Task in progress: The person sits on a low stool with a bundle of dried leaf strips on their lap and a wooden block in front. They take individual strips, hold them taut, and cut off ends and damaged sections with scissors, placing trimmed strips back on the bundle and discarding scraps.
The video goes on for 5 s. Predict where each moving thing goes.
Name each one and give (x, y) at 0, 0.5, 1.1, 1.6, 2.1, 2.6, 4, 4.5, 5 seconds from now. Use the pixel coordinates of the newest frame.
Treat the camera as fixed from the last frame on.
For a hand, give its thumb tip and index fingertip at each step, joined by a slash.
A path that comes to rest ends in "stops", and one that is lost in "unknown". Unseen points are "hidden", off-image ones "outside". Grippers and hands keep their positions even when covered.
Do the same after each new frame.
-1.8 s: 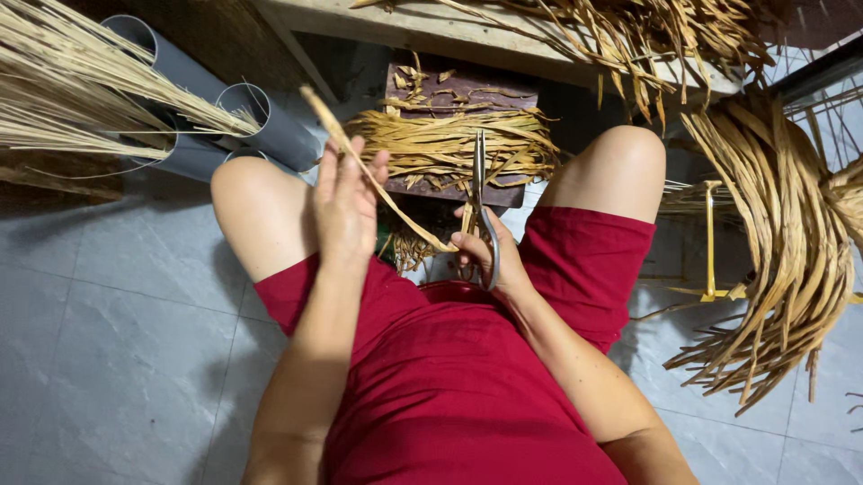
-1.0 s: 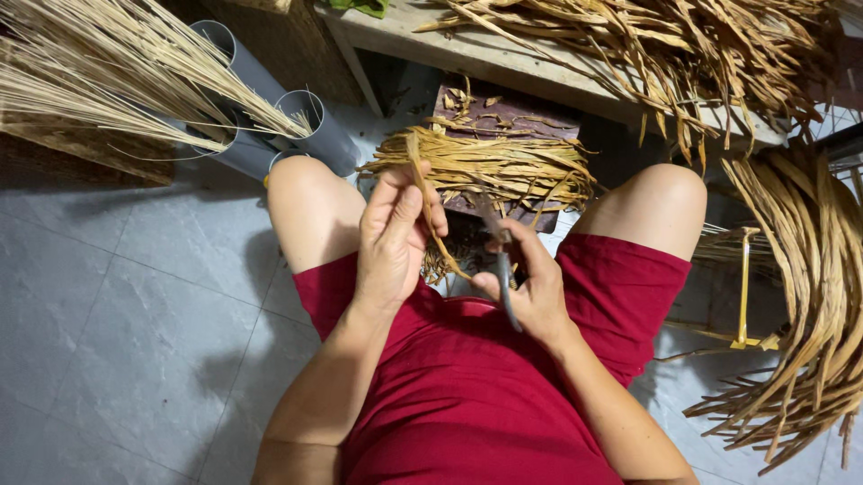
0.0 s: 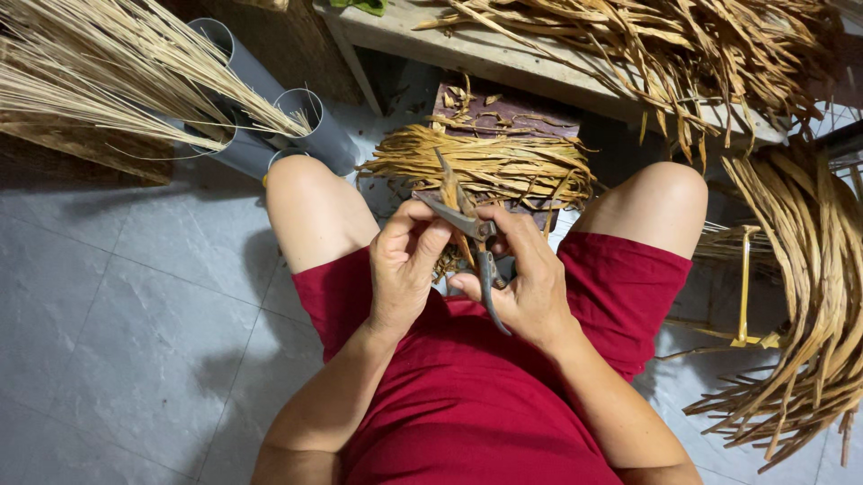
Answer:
metal scissors: (480, 238) (481, 243) (470, 253) (480, 254) (436, 314) (486, 263) (545, 237) (539, 232) (539, 233)
dried leaf strip: (462, 242) (458, 246) (449, 248) (399, 333) (412, 385) (373, 333) hidden hidden hidden
left hand: (445, 224)/(448, 221) (444, 225)/(450, 219) (405, 209)/(412, 201) (282, 181)/(292, 174) (445, 209)/(460, 201) (439, 237)/(451, 237) outside (492, 149)/(489, 143) (493, 151)/(486, 146)
right hand: (451, 280)/(485, 208) (454, 282)/(490, 222) (462, 277)/(473, 238) (484, 263)/(493, 232) (451, 310)/(442, 280) (474, 290)/(470, 265) (533, 232)/(518, 234) stops

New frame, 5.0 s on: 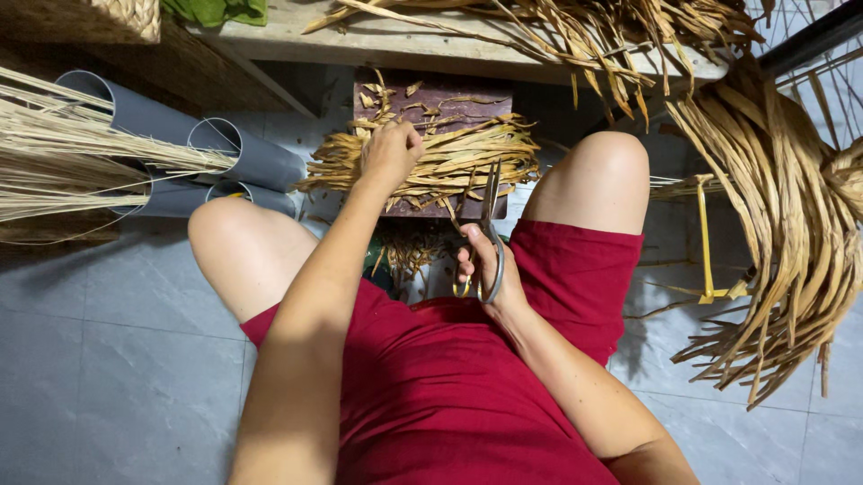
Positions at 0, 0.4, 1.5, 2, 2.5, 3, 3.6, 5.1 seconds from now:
metal scissors: (485, 229) (489, 229) (500, 229) (489, 238) (470, 317) (419, 310) (405, 306) (400, 294)
dried leaf strip: hidden (456, 87) (453, 249) (399, 252) (349, 281) (354, 282) (357, 319) (365, 312)
left hand: (424, 148)/(415, 144) (405, 100)/(401, 94) (406, 207)/(427, 207) (288, 192)/(303, 166) (258, 242)/(273, 220) (326, 291)/(325, 276) (330, 296)/(318, 272) (337, 290)/(346, 276)
right hand: (473, 230)/(463, 232) (475, 230)/(465, 231) (481, 247)/(480, 222) (469, 260)/(465, 243) (482, 352)/(478, 305) (412, 363)/(413, 286) (399, 350)/(401, 282) (385, 343)/(396, 268)

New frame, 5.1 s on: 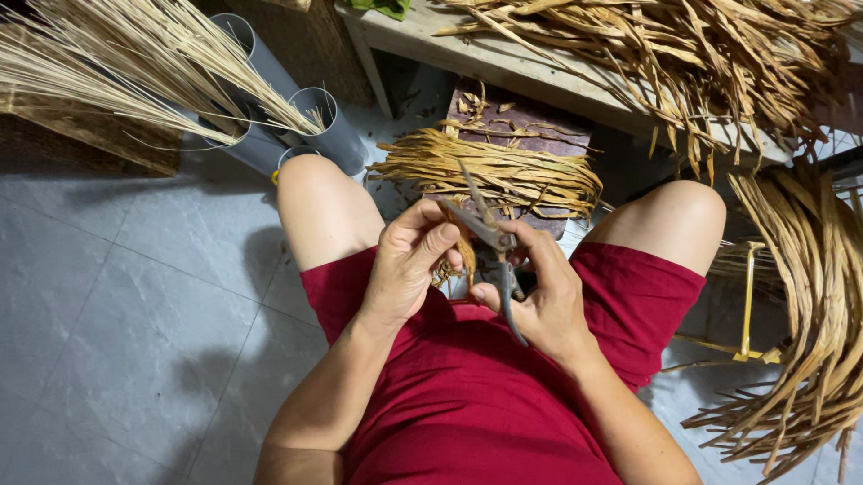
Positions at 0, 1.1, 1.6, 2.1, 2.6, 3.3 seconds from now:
metal scissors: (502, 248) (490, 252) (468, 258) (472, 278) (426, 332) (472, 269)
dried leaf strip: (465, 256) (463, 255) (452, 247) (416, 310) (424, 318) (421, 315)
left hand: (450, 228)/(457, 221) (460, 230)/(455, 233) (419, 220)/(424, 214) (388, 200)/(399, 194) (437, 197)/(450, 180) (417, 227)/(430, 216)
right hand: (473, 290)/(506, 223) (471, 282)/(499, 234) (459, 283)/(466, 244) (483, 277)/(489, 246) (439, 329)/(425, 308) (471, 295)/(459, 270)

